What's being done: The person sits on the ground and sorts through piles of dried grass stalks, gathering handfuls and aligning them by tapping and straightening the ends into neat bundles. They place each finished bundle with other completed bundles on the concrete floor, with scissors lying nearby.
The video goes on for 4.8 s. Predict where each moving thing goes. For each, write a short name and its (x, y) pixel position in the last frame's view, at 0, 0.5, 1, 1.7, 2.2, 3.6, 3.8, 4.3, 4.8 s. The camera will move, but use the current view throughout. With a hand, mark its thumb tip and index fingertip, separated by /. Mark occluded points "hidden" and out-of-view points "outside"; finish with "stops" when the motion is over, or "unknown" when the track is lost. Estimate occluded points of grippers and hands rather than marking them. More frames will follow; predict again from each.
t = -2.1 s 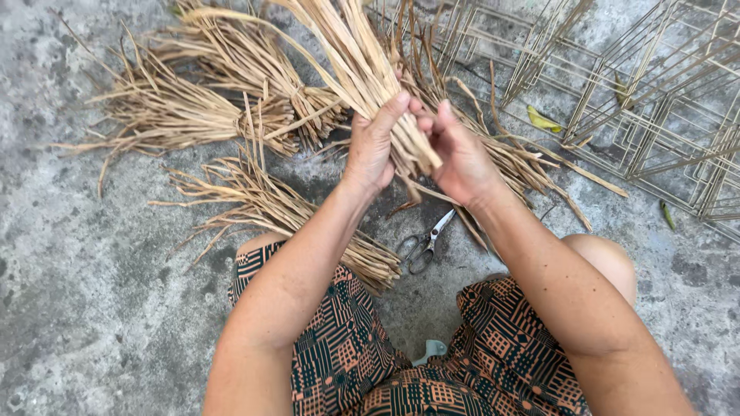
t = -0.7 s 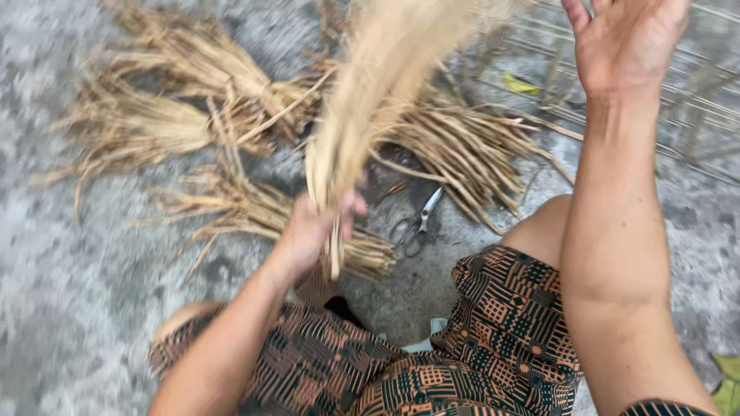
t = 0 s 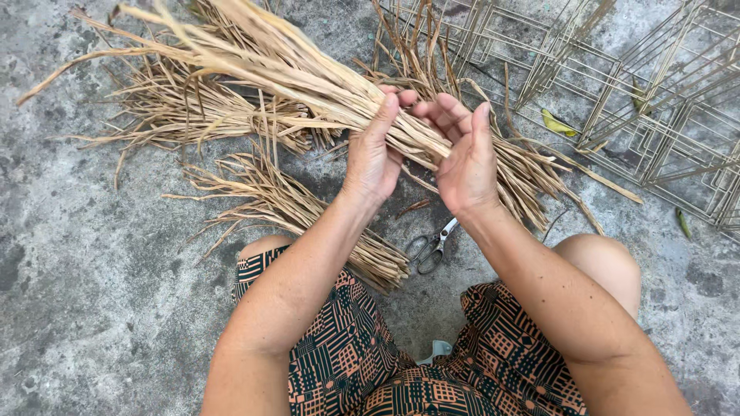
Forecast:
handful of dried grass stalks: (295, 75) (298, 69) (319, 77) (297, 61) (361, 67) (506, 175) (514, 177) (451, 134) (462, 87)
left hand: (399, 104)/(401, 94) (396, 102)/(394, 91) (384, 91)/(395, 97) (356, 87)/(362, 65) (402, 120)/(419, 94) (426, 272)/(401, 290) (415, 289)/(400, 298) (346, 235)/(346, 252) (424, 188)/(429, 224)
right hand: (486, 106)/(436, 100) (405, 160)/(411, 142) (417, 156)/(418, 151) (411, 175)/(412, 178) (420, 154)/(420, 148) (622, 38)/(598, 63) (652, 32)/(626, 55) outside (434, 139)/(409, 117)

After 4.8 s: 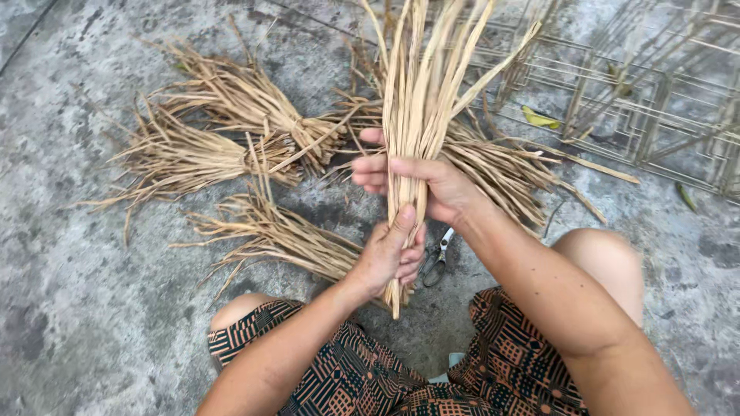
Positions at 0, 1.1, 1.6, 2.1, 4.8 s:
handful of dried grass stalks: (419, 104) (472, 179) (432, 132) (307, 108) (278, 246)
left hand: (400, 204)/(413, 238) (410, 285)/(412, 288) (362, 246)/(361, 256) (333, 147)/(360, 158) unknown
right hand: (398, 158)/(374, 139) (544, 45)/(528, 69) (657, 14)/(614, 21) (378, 180)/(365, 149) (364, 296)/(372, 276)

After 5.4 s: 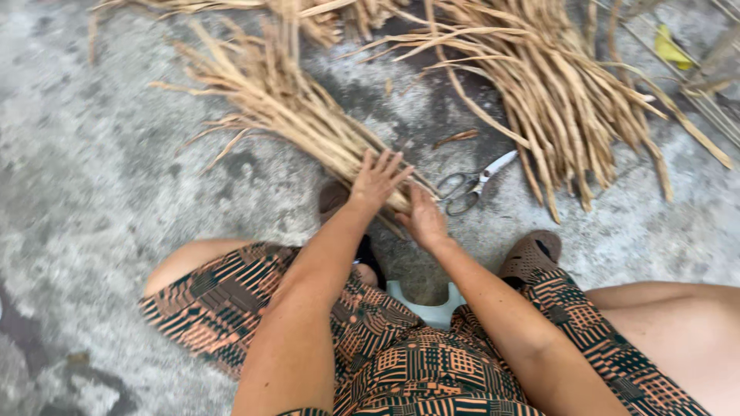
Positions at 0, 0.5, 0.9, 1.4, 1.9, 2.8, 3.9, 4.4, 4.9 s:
handful of dried grass stalks: hidden hidden (529, 68) (563, 78) (583, 81) outside outside outside outside
left hand: (385, 187)/(415, 163) (381, 175)/(407, 159) (380, 177)/(407, 160) (381, 218)/(412, 165) (451, 203)/(473, 144) (618, 19)/outside outside outside outside
right hand: (393, 215)/(410, 176) (487, 120)/(528, 96) (514, 129)/(551, 98) (568, 121)/(593, 97) (609, 124)/(635, 99) (552, 164)/(555, 75) (603, 64)/(529, 68) (642, 49)/(573, 41) (606, 66)/(558, 50)

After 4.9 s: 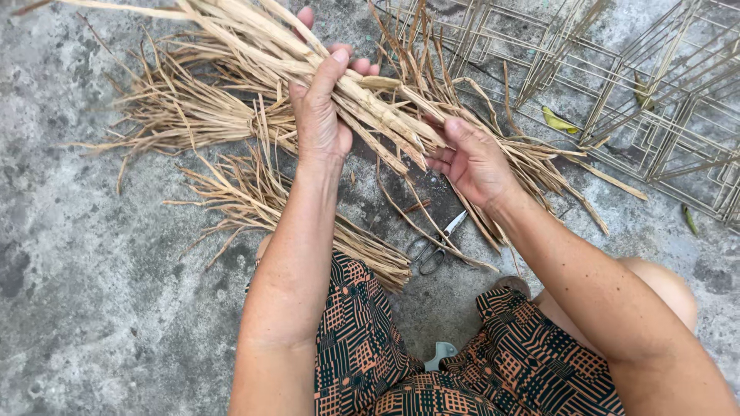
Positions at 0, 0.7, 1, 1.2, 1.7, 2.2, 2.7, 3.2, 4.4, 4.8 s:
handful of dried grass stalks: (277, 52) (289, 49) (318, 51) (334, 45) (401, 33) (404, 45) (466, 64) (469, 66) (320, 29) (320, 23)
left hand: (342, 55)/(303, 11) (349, 66)/(323, 49) (371, 73)/(337, 44) (384, 76)/(360, 48) (439, 100)/(425, 66) (418, 101)/(402, 77) (450, 131)/(439, 111) (456, 132)/(445, 112) (378, 62)/(375, 34) (378, 64)/(385, 56)
right hand: (460, 117)/(435, 114) (428, 147)/(413, 150) (414, 167)/(396, 156) (411, 159)/(398, 152) (395, 176)/(394, 174) (435, 124)/(431, 118) (483, 80)/(485, 76) (486, 88)/(496, 90) (424, 134)/(437, 118) (422, 149)/(433, 144)

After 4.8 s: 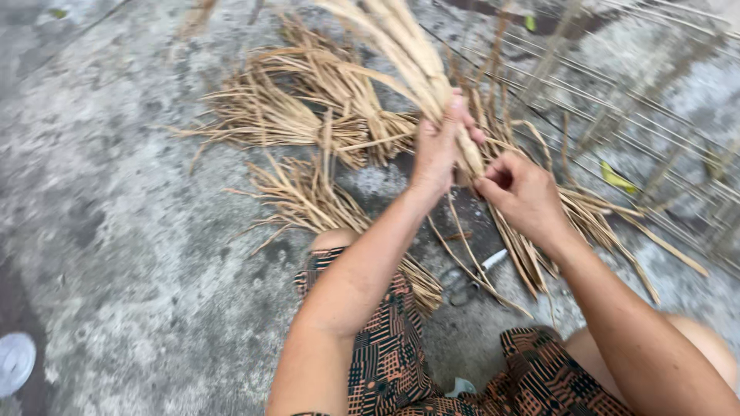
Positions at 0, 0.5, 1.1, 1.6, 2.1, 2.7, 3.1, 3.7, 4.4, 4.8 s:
handful of dried grass stalks: (410, 58) (465, 60) (417, 101) (367, 163) (347, 207) (406, 138) (355, 94) (393, 97) (333, 161) (323, 202)
left hand: (455, 99)/(461, 93) (501, 120)/(509, 132) (443, 91)/(445, 108) (333, 78)/(347, 102) (245, 89)/(268, 106) (438, 141)/(449, 154) (401, 113)/(411, 130) (434, 129)/(440, 145) unknown
right hand: (481, 182)/(492, 179) (490, 163)/(489, 126) (448, 206)/(454, 224) (451, 286)/(469, 308) (481, 341)/(491, 358) (436, 221)/(449, 242) (474, 168)/(436, 183) (434, 195)/(434, 218) (424, 239)/(431, 252) (390, 265)/(406, 263)

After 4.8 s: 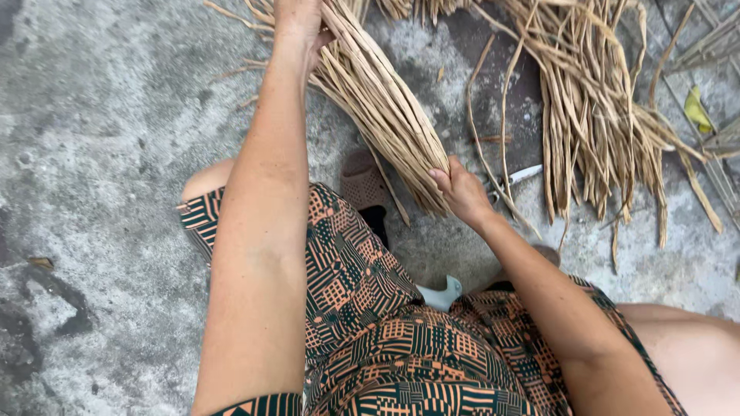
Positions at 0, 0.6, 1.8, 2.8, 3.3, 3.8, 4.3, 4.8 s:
handful of dried grass stalks: (364, 64) (363, 88) hidden hidden hidden hidden hidden hidden
pair of long dried grass stalks: (488, 121) (488, 121) (561, 74) outside outside outside outside outside
left hand: outside (403, 180)/(447, 156) (394, 192)/(440, 162) outside outside/(642, 4) outside outside unknown
right hand: (428, 167)/(443, 167) (413, 184)/(430, 182) (494, 151)/(498, 157) (553, 130)/(528, 115) (574, 112)/(537, 119) (506, 158)/(495, 184) (525, 165)/(514, 194) (545, 122)/(527, 148)

